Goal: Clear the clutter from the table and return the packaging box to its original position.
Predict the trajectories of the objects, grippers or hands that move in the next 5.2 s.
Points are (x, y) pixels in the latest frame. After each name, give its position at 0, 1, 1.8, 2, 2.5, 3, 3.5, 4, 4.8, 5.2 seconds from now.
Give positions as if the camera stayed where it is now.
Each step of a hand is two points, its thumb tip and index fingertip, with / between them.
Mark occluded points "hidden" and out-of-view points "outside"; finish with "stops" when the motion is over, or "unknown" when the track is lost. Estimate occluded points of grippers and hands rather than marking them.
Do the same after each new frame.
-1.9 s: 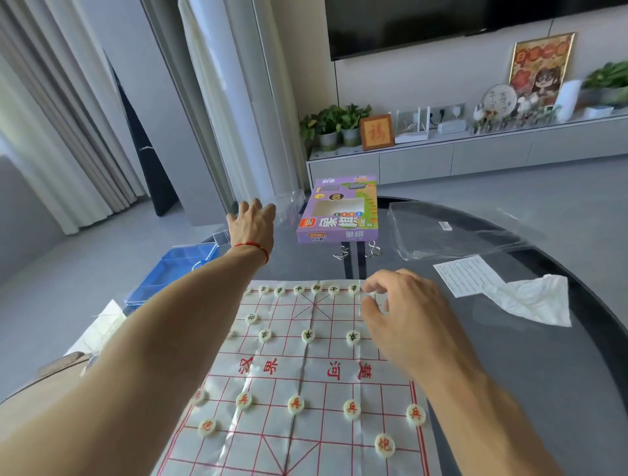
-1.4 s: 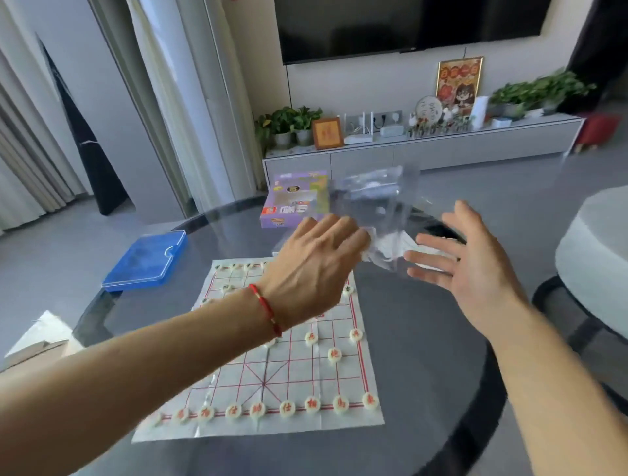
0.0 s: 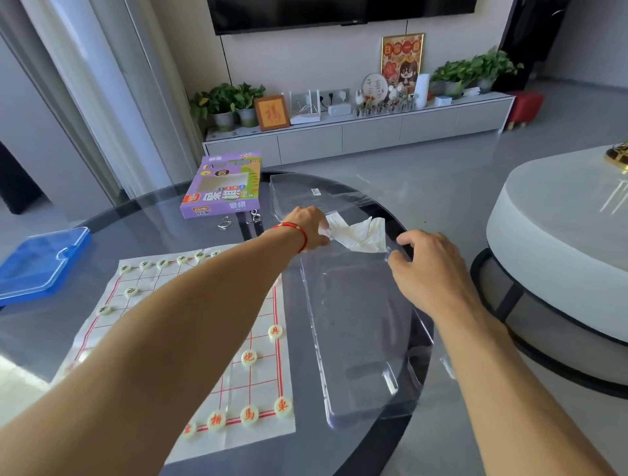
white instruction sheet: (332, 226) (377, 290) (361, 294) stops
metal wire puzzle: (225, 223) (225, 223) (252, 214) (261, 212) (371, 365) (368, 386) stops
metal ring puzzle: (254, 216) (254, 216) (254, 216) (254, 216) (254, 216) (288, 242) (341, 281) (434, 352) (427, 370) (427, 370)
left hand: (325, 238)/(326, 225) (352, 302)/(341, 309) (219, 215)/(227, 211) (268, 209)/(281, 208) (373, 366)/(391, 365) (252, 224)/(265, 223) (250, 213)/(252, 206) (431, 371)/(458, 346) (160, 270)/(172, 259) (58, 283)/(9, 280)
right hand: (398, 250)/(400, 237) (432, 277)/(418, 263) (385, 233)/(377, 224) (393, 236)/(383, 226) (410, 262)/(399, 255) (389, 254)/(381, 248) (385, 250)/(382, 243) (473, 285)/(458, 279) (301, 268)/(288, 258) (198, 289)/(186, 282)

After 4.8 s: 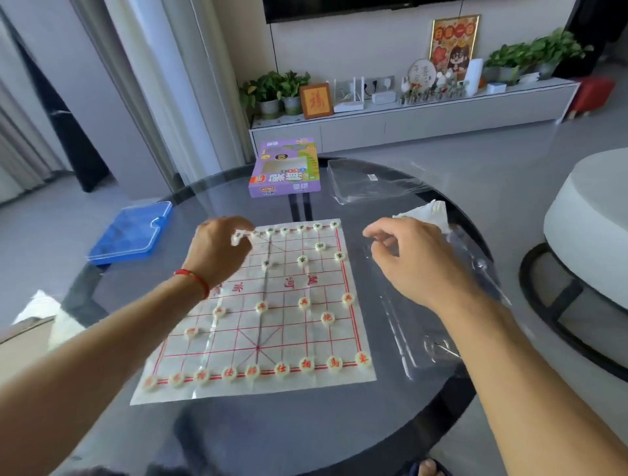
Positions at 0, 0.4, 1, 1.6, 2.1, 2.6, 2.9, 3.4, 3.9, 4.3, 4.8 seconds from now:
clear plastic packaging tray: (437, 309) (437, 309) (437, 309) (437, 309) (437, 309) (437, 309) (453, 306) (390, 234) (388, 188) (393, 176) (393, 177)
metal wire puzzle: (442, 348) (442, 348) (442, 348) (442, 348) (442, 348) (442, 348) (449, 350) (383, 270) (393, 213) (391, 199) (394, 197)
metal ring puzzle: (482, 266) (482, 266) (482, 266) (482, 266) (482, 266) (482, 266) (503, 343) (437, 249) (443, 211) (447, 184) (444, 181)
blue plastic case: (132, 232) (130, 228) (120, 218) (327, 227) (464, 268) (435, 276) (449, 280) (376, 215) (377, 172) (381, 162) (381, 163)
purple chess packaging box: (286, 167) (286, 167) (286, 167) (286, 167) (286, 167) (286, 167) (286, 167) (286, 167) (286, 167) (283, 165) (242, 172)
left hand: (244, 238)/(253, 229) (151, 247)/(112, 242) (143, 250)/(93, 229) (356, 297)/(294, 220) (399, 304)/(381, 268) (416, 310)/(395, 282) (424, 284)/(401, 258) (360, 225)/(355, 220) (290, 189)/(291, 199) (312, 188)/(302, 173) (250, 194)/(243, 189)
right hand: (379, 239)/(366, 230) (286, 253)/(274, 248) (244, 265)/(232, 260) (357, 229)/(345, 246) (509, 243)/(509, 269) (469, 257)/(462, 263) (468, 268)/(498, 264) (514, 189)/(476, 217) (408, 181)/(406, 179) (412, 175)/(411, 169) (410, 175)/(412, 165)

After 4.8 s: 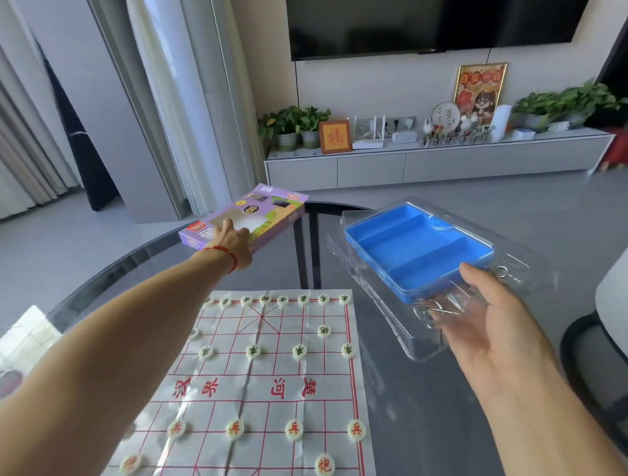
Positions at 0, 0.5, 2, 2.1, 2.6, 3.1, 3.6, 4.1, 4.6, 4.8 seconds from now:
clear plastic packaging tray: (434, 272) (425, 274) outside outside (125, 418) (126, 411) (15, 460) outside outside hidden
metal wire puzzle: (437, 309) (426, 315) outside outside outside outside outside hidden hidden hidden
blue plastic case: (417, 248) (408, 249) (73, 450) (69, 449) (120, 388) (120, 377) outside outside hidden hidden
purple chess packaging box: (245, 218) (252, 233) (29, 301) (24, 312) (52, 336) (25, 358) outside outside outside outside
left hand: (251, 247)/(243, 238) (293, 261)/(286, 234) outside outside outside/(13, 363) outside outside outside unknown
right hand: (455, 266)/(457, 251) (446, 264)/(441, 251) (204, 395)/(189, 398) (200, 393)/(188, 393) (227, 357)/(209, 347) (228, 353)/(224, 341) (118, 365)/(123, 369) outside outside outside

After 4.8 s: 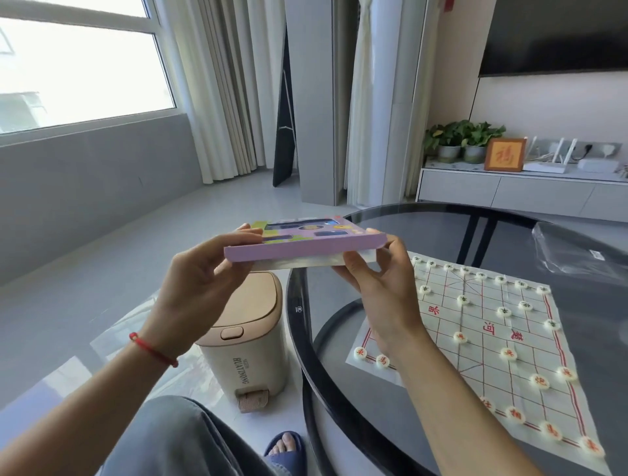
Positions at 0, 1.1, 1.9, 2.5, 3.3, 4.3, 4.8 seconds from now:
purple chess packaging box: (305, 241) (310, 221) (306, 222) (309, 219) (319, 231) (326, 250) (331, 248)
left hand: (249, 264)/(259, 241) (240, 250)/(258, 211) (247, 252)/(262, 217) (252, 241)/(260, 216) (264, 241)/(265, 215) (306, 260)/(300, 264) (313, 260)/(312, 255)
right hand: (347, 250)/(362, 237) (360, 225)/(386, 180) (352, 228)/(384, 168) (356, 229)/(379, 167) (371, 249)/(375, 223) (434, 298)/(420, 292) (481, 307)/(466, 300)

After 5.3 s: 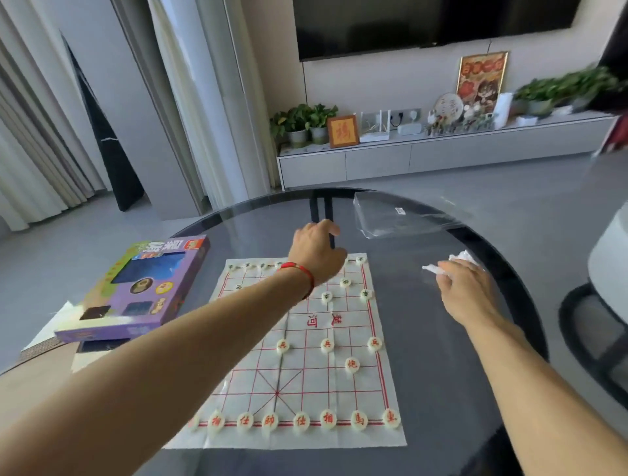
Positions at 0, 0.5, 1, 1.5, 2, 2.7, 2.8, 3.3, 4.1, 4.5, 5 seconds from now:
white tissue: (453, 263) (479, 252) (465, 235) (117, 327) outside outside outside outside outside hidden hidden
clear plastic wrapper: (400, 215) (401, 211) (446, 274) (226, 296) outside outside outside outside (1, 404) (60, 421) (7, 425)
left hand: (336, 250)/(339, 231) (408, 235)/(402, 232) (407, 245)/(422, 219) (200, 307)/(206, 263) outside outside outside outside/(32, 455) outside outside outside
right hand: (447, 279)/(438, 280) (478, 263)/(465, 259) (456, 250)/(465, 232) (230, 312)/(216, 275) outside outside outside outside (28, 390)/(11, 372) (70, 415)/(59, 402) outside

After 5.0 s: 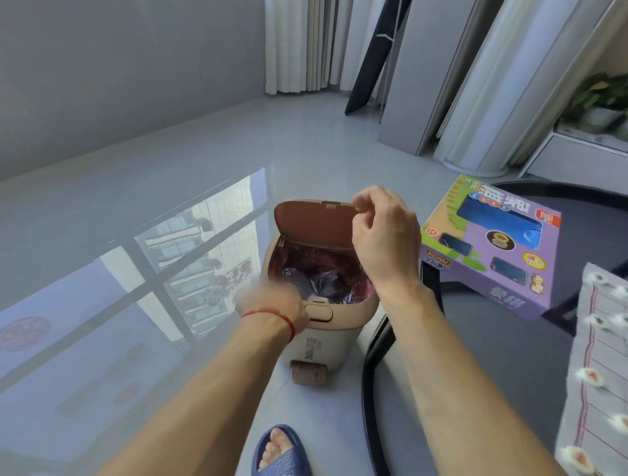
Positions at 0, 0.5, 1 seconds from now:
tan trash bin lid: (318, 224) (323, 260) (323, 265)
left hand: (295, 307)/(289, 300) (282, 295)/(276, 278) (293, 339)/(309, 297)
right hand: (371, 211)/(358, 195) (347, 317)/(331, 273) (344, 340)/(327, 289)

